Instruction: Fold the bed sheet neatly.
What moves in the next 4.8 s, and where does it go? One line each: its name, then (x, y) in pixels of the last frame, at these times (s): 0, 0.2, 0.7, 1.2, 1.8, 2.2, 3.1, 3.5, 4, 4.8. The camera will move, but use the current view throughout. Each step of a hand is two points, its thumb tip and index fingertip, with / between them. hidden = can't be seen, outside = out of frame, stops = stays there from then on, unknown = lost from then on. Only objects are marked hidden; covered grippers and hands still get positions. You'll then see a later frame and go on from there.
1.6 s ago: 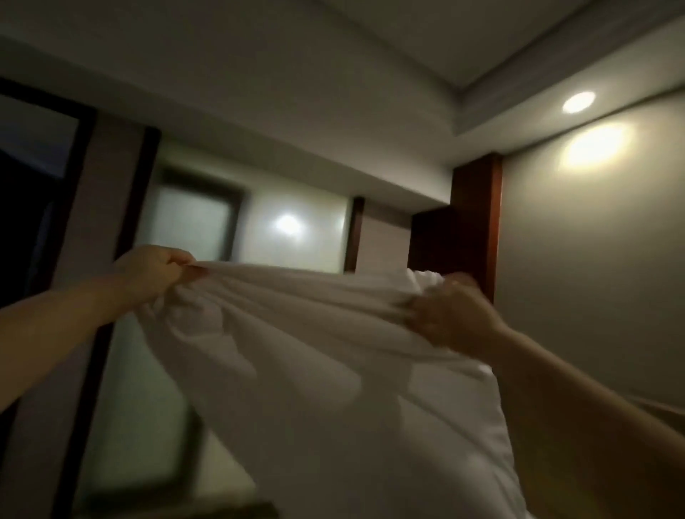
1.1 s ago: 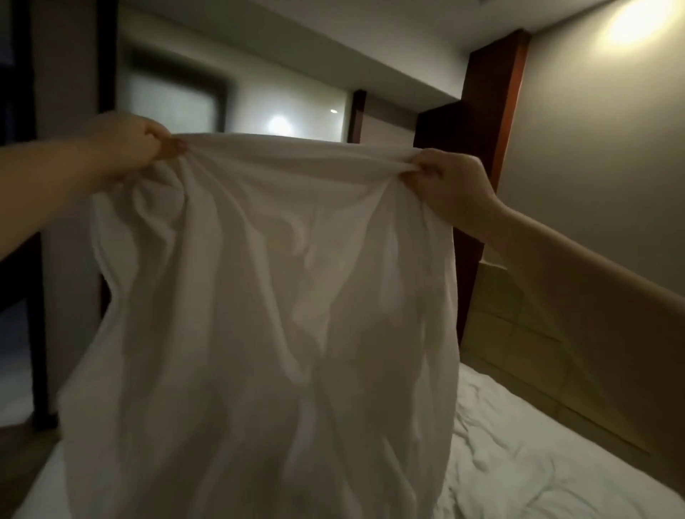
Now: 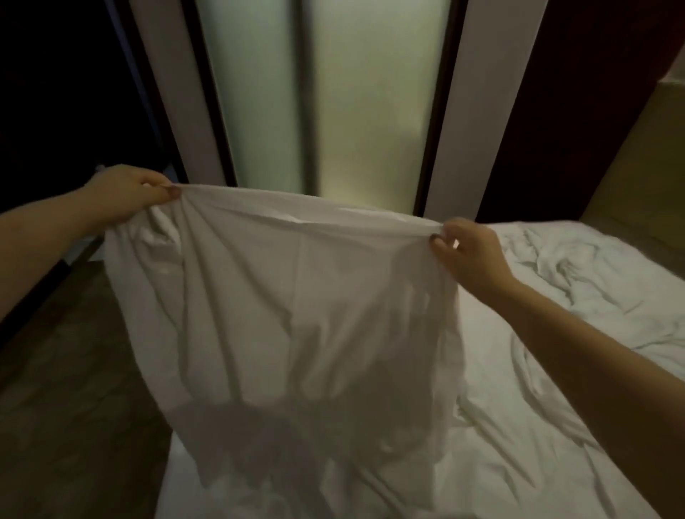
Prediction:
white bed sheet: (300, 353) (316, 309) (302, 400) (303, 387) (292, 400) (302, 424) (294, 455) (302, 443) outside outside
left hand: (186, 185)/(182, 192) (184, 149)/(188, 167) (191, 200)/(195, 205) (170, 167)/(168, 175) (201, 194)/(201, 201) (171, 275)/(171, 276) (151, 483)/(156, 492) (165, 447)/(166, 454) (218, 424)/(219, 420) outside
right hand: (433, 237)/(445, 253) (440, 179)/(447, 189) (381, 366)/(385, 358) (375, 414)/(398, 417) (363, 495)/(378, 484) (373, 510)/(376, 506) (311, 464)/(315, 441) (331, 437)/(330, 432) (619, 506)/(614, 487) outside

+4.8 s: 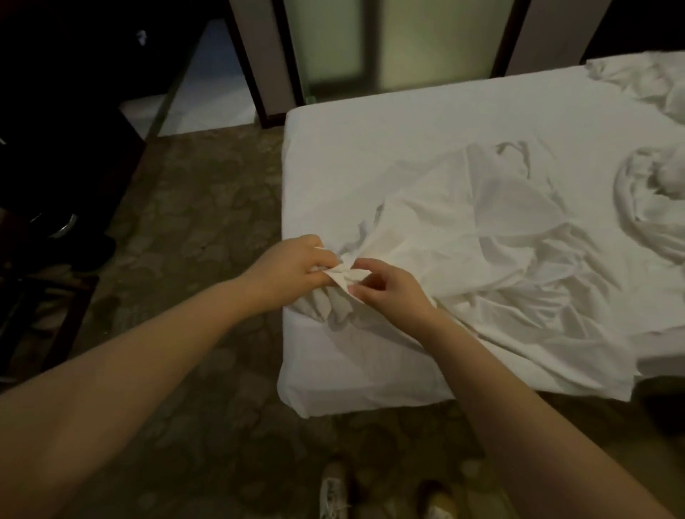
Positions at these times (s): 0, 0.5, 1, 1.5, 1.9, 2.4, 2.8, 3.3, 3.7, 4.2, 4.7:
white bed sheet: (471, 257) (434, 272) (425, 280) (464, 259) (463, 229) (460, 235) (459, 254) (474, 249) (464, 267) (441, 262) (467, 259)
left hand: (345, 272)/(340, 274) (305, 343)/(318, 339) (302, 272)/(300, 281) (338, 210)/(337, 219) (348, 172)/(353, 178) (306, 176)/(315, 182) (311, 169)/(316, 177) (368, 131)/(369, 139) (313, 156)/(317, 163) (259, 173)/(264, 185) (251, 179)/(251, 192)
right hand: (347, 287)/(343, 263) (320, 317)/(305, 327) (361, 242)/(386, 249) (461, 186)/(448, 181) (457, 266)/(444, 261) (434, 283)/(443, 286) (460, 284)/(468, 289) (617, 290)/(588, 273) (517, 369)/(520, 365) (574, 269)/(587, 262) (615, 217)/(620, 201)

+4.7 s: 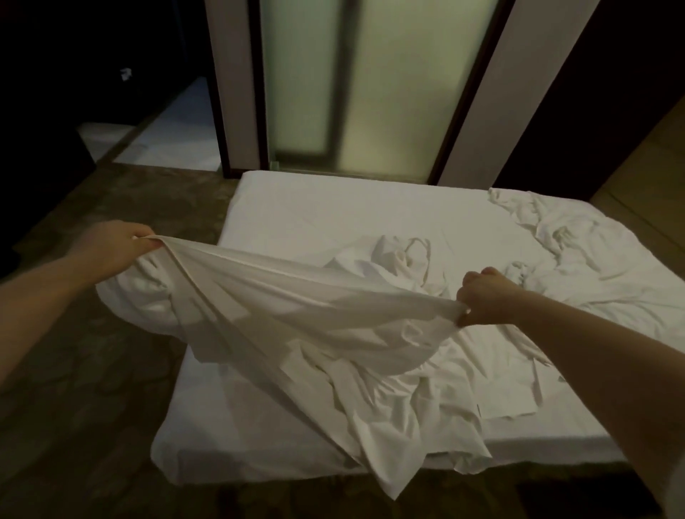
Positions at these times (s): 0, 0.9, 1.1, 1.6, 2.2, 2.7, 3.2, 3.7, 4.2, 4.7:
white bed sheet: (337, 332) (337, 338) (309, 337) (282, 298) (291, 289) (299, 278) (314, 272) (397, 275) (402, 274) (342, 258)
left hand: (161, 235)/(160, 245) (216, 221)/(218, 231) (215, 217)/(218, 225) (272, 171)/(258, 183) (309, 148)/(284, 156) (309, 121)/(295, 130) (278, 120)/(272, 126) (427, 205)/(426, 192) (405, 162)/(397, 159) (364, 98)/(352, 92)
right hand: (452, 314)/(460, 302) (414, 404)/(429, 404) (368, 408)/(373, 417) (277, 328)/(285, 315) (299, 317)/(324, 303) (379, 292)/(381, 299) (439, 198)/(430, 211) (417, 184)/(420, 204) (453, 252)/(465, 267) (407, 267)/(415, 281)

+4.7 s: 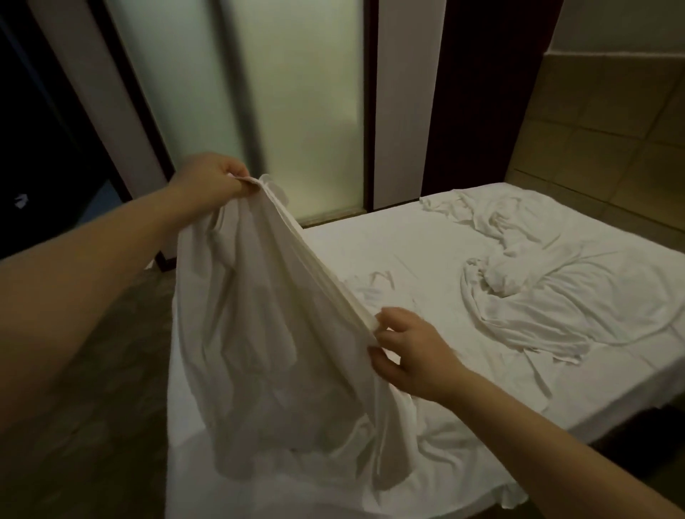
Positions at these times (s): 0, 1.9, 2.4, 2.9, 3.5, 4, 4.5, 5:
white bed sheet: (300, 358) hidden (299, 342) (314, 268) (337, 363) (349, 392) (352, 403) (350, 414)
right hand: (370, 341)/(385, 352) (290, 366)/(288, 324) (421, 351)/(444, 375) (546, 158)/(539, 154) (500, 335)/(484, 335) outside/(443, 487) (384, 452)/(378, 434) (436, 376)/(429, 371)

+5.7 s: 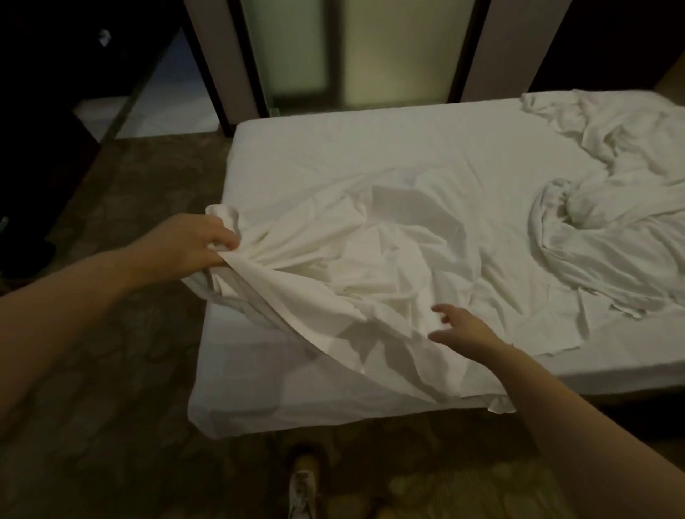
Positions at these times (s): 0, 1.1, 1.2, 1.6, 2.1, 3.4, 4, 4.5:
white bed sheet: (369, 278) (328, 277) (328, 277) (313, 267) (319, 261) (316, 288) (202, 311) (206, 301)
left hand: (239, 258)/(235, 251) (215, 227)/(232, 225) (210, 223)/(228, 222) (201, 187)/(217, 185) (292, 144)/(299, 132) (147, 94)/(160, 78) (161, 93)/(160, 76) (171, 133)/(125, 23)
right hand: (427, 334)/(432, 310) (277, 232)/(296, 235) (317, 235)/(314, 233) (340, 176)/(345, 150) (269, 153)/(286, 138) (393, 253)/(396, 251) (164, 181)/(189, 135) (170, 111)/(162, 122)

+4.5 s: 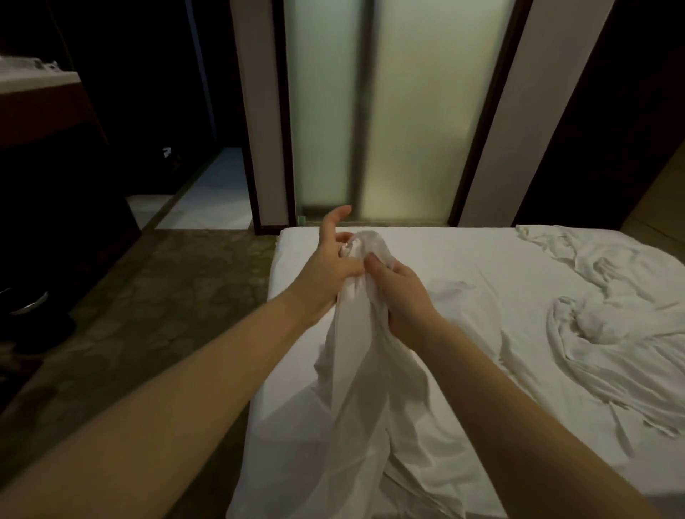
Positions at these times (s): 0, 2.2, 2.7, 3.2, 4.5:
white bed sheet: (375, 385) (487, 369) (478, 405) (504, 419) (540, 381)
left hand: (364, 264)/(357, 206) (361, 188)/(355, 200) (365, 226)/(331, 232) (466, 172)/(478, 188) (542, 214)/(565, 222)
right hand: (367, 252)/(351, 255) (571, 234)/(559, 229) (649, 267)/(636, 261) outside/(671, 266) (571, 199)/(559, 211)

